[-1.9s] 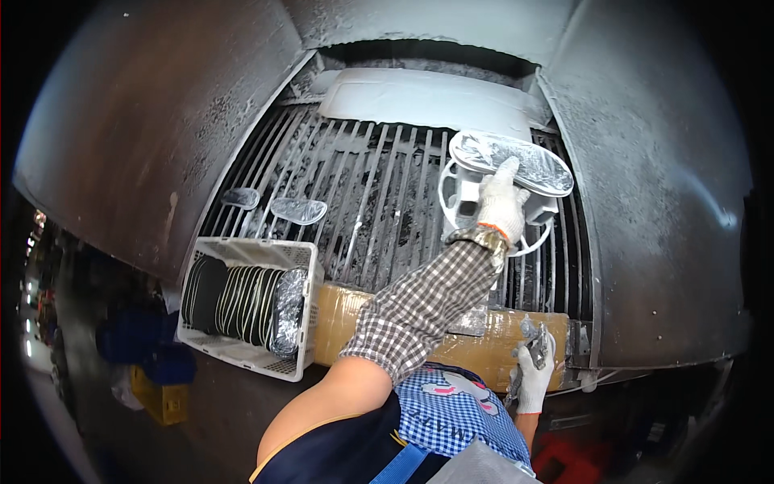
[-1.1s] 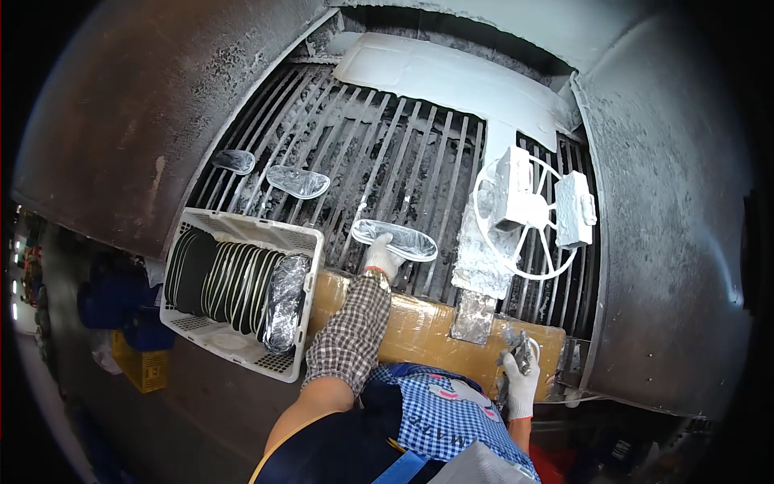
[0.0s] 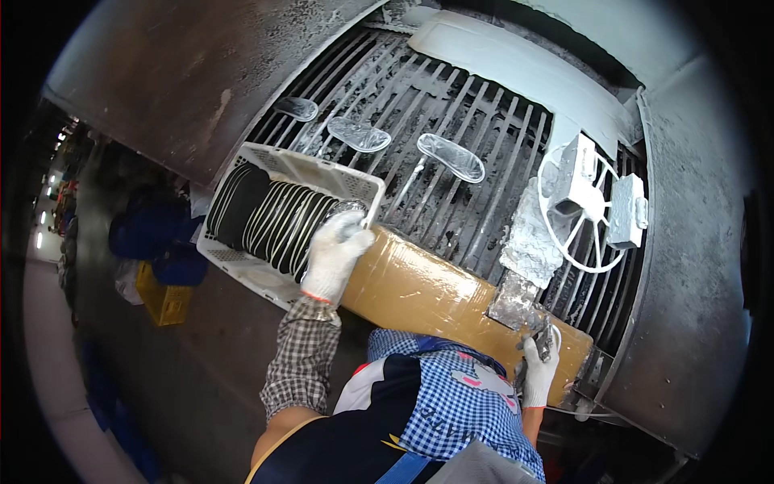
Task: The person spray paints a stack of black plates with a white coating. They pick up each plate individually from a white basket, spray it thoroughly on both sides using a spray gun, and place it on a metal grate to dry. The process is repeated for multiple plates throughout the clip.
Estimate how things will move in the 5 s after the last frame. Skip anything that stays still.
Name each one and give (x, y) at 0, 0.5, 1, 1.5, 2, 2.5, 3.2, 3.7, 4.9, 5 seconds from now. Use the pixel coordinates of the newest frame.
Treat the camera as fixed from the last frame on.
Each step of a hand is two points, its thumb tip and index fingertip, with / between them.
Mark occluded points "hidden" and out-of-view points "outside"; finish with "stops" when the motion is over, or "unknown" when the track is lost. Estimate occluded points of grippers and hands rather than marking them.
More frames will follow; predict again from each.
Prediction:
plastic-wrapped shoe sole: (342, 218) (338, 241) (337, 231) (308, 222) (485, 256) (542, 293) (523, 272) (541, 293) (602, 299) (635, 288)
metal spray gun: (541, 335) (534, 334) (535, 337) (542, 337) (537, 325) (537, 325) (540, 339) (528, 326) (560, 348) (557, 351)
left hand: (371, 236)/(363, 216) (332, 297)/(310, 252) (323, 269)/(298, 240) (273, 230)/(273, 219) (453, 269)/(471, 245) (503, 293)/(535, 285) (477, 263)/(490, 257) (494, 281)/(505, 284) (542, 252)/(548, 225) (570, 223)/(573, 198)
right hand: (531, 339)/(538, 327) (519, 335)/(527, 324) (521, 338)/(528, 327) (529, 340)/(552, 315) (524, 339)/(550, 306) (520, 330)/(555, 299) (524, 349)/(557, 317) (513, 336)/(550, 301) (550, 349)/(575, 333) (548, 351)/(567, 337)

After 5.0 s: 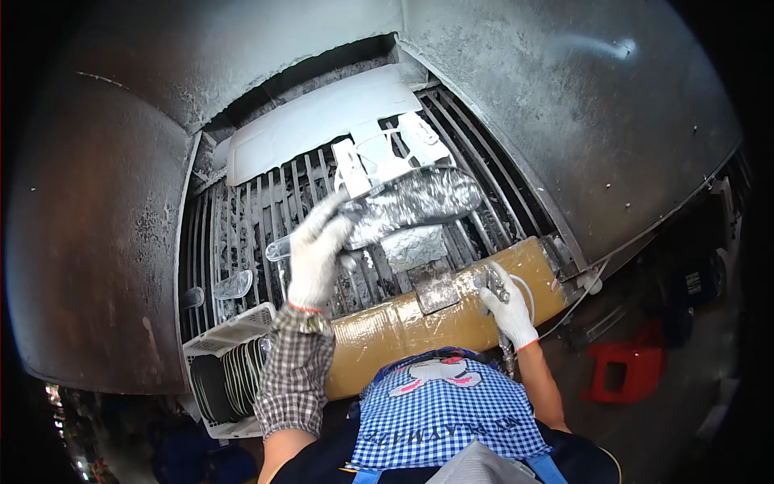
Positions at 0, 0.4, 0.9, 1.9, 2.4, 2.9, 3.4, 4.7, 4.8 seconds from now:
plastic-wrapped shoe sole: (406, 206) (383, 123) (382, 130) (373, 134) (372, 137) (370, 138) (373, 136) (387, 135) (386, 136)
metal spray gun: (493, 283) (496, 284) (497, 283) (424, 212) (430, 195) (454, 186) (458, 185) (509, 194) (506, 194)
left hand: (346, 220)/(344, 198) (334, 134)/(335, 119) (339, 141)/(330, 136) (383, 233)/(389, 214) (391, 235)/(400, 222) (391, 233)/(401, 221) (390, 233)/(397, 222) (361, 230)/(369, 224) (378, 232)/(387, 226)
right hand: (484, 291)/(492, 265) (486, 290)/(497, 263) (487, 291)/(494, 266) (417, 229)/(414, 180) (420, 209)/(419, 175) (443, 196)/(450, 162) (451, 193)/(452, 164) (500, 205)/(503, 174) (499, 204)/(502, 173)

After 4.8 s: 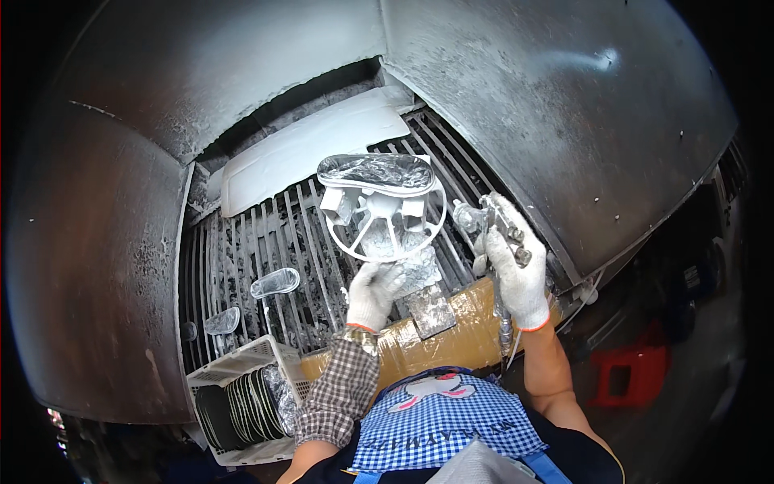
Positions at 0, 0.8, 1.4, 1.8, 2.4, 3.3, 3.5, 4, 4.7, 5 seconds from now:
metal spray gun: (496, 224) (498, 225) (476, 220) (475, 210) (456, 219) (490, 211) (470, 218) (509, 209) (509, 233) (506, 236)
left hand: (374, 264)/(382, 257) (340, 261)/(352, 251) (309, 242)/(321, 238) (300, 229)/(313, 225) (330, 251)/(336, 260) (350, 260)/(372, 254) (348, 260)/(369, 254) (331, 258)/(353, 252) (361, 258)/(381, 251) (343, 260)/(366, 251)
right hand: (489, 235)/(491, 202) (491, 239)/(489, 207) (471, 234)/(465, 206) (469, 218)/(466, 193) (451, 232)/(449, 201) (482, 218)/(487, 188) (466, 227)/(469, 196) (504, 214)/(506, 190) (508, 237)/(507, 208) (504, 243)/(501, 213)

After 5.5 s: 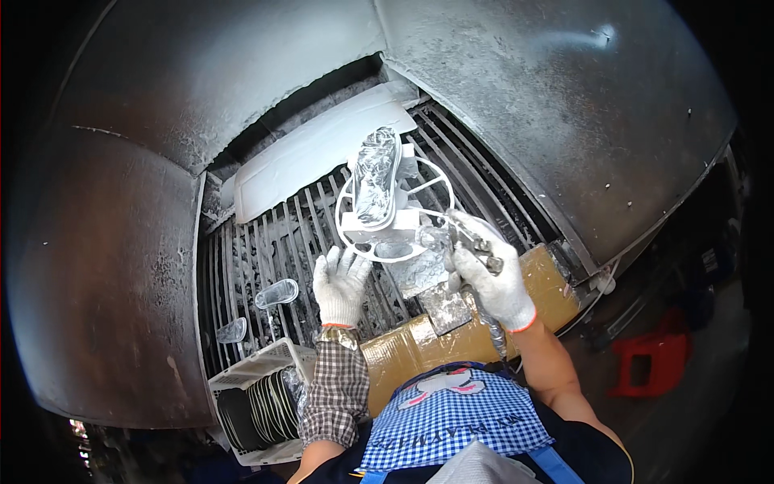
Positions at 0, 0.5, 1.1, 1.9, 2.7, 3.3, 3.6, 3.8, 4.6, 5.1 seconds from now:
plastic-wrapped shoe sole: (376, 178) (375, 176) (375, 173) (369, 175) (278, 275) (330, 290) (316, 294) stops
metal spray gun: (462, 242) (480, 196) (455, 237) (510, 298) (484, 316) (488, 317) (480, 317) (475, 316) (463, 322) (468, 321)
left hand: (319, 257)/(339, 247) (343, 267)/(367, 255) (353, 264)/(367, 255) (396, 172)/(392, 173) (290, 276)/(291, 270) (339, 289)/(344, 284) (355, 289)/(357, 293) (355, 315)/(358, 308) (329, 425)/(304, 419) (294, 412)/(296, 408)
right hand: (456, 251)/(450, 216) (472, 203)/(475, 173) (450, 255)/(450, 210) (500, 316)/(503, 290) (479, 329)/(478, 318) (481, 333)/(479, 316) (472, 328)/(474, 323) (468, 330)/(471, 324) (460, 336)/(455, 317) (464, 335)/(461, 318)

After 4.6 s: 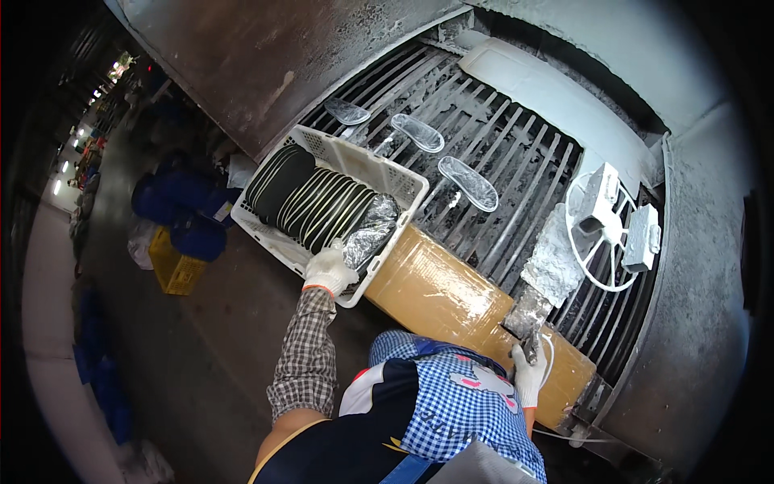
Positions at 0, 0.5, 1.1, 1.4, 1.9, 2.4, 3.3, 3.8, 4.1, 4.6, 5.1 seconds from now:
plastic-wrapped shoe sole: (368, 232) (369, 222) (486, 240) (547, 283) (580, 303) (589, 303) (670, 221) (664, 219) (653, 211) (657, 217) (659, 216)
metal spray gun: (530, 342) (534, 346) (558, 351) (547, 340) (547, 327) (555, 329) (563, 366) (559, 368) (561, 367) (566, 367) (632, 316)
left hand: (353, 277)/(336, 246) (340, 234)/(343, 232) (443, 242)/(450, 216) (495, 279)/(523, 266) (525, 290)/(556, 289) (527, 290)/(557, 290) (616, 159)/(620, 150) (622, 167)/(624, 157) (608, 156)/(599, 139) (605, 159)/(595, 147) (547, 240)/(552, 230)
right hand: (518, 347)/(528, 331) (522, 351)/(531, 337) (546, 357)/(572, 331) (531, 352)/(561, 322) (527, 334)/(565, 301) (537, 336)/(570, 303) (556, 366)/(570, 354) (552, 366)/(566, 356) (555, 365)/(570, 354) (559, 366)/(572, 354) (621, 322)/(638, 294)

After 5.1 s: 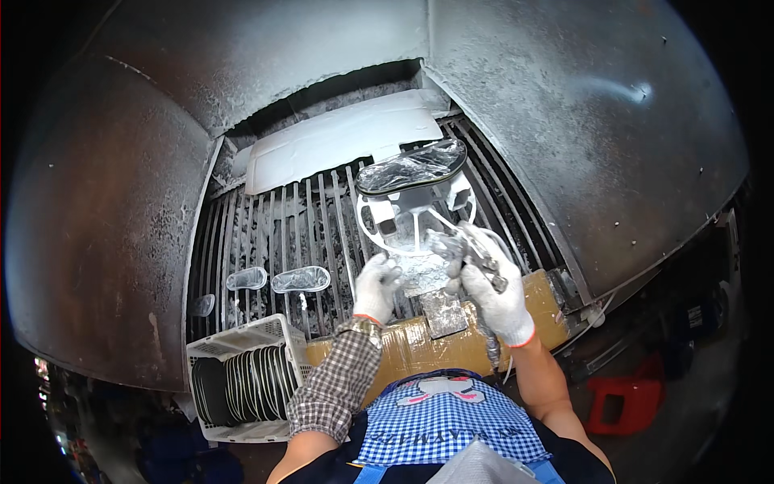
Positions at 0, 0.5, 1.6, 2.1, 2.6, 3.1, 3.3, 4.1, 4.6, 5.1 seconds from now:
plastic-wrapped shoe sole: (411, 166) (411, 166) (415, 168) (418, 169) (421, 172) (426, 172) (427, 172) (414, 172) (419, 170) (423, 168)
metal spray gun: (470, 253) (442, 230) (497, 221) (518, 223) (522, 237) (526, 238) (525, 239) (493, 225) (487, 220) (503, 208)
left hand: (386, 264)/(386, 252) (410, 262)/(417, 249) (389, 260)/(396, 246) (365, 253)/(371, 241) (409, 262)/(416, 253) (393, 257)/(401, 248) (380, 255)/(389, 245) (342, 234)/(349, 230) (364, 253)/(374, 253) (376, 257)/(393, 251)
right hand: (461, 271)/(461, 231) (435, 240)/(431, 206) (489, 229)/(492, 201) (513, 229)/(512, 202) (524, 245)/(523, 217) (528, 246)/(523, 217) (526, 245)/(523, 217) (488, 231)/(485, 203) (481, 230)/(482, 201) (494, 216)/(501, 190)

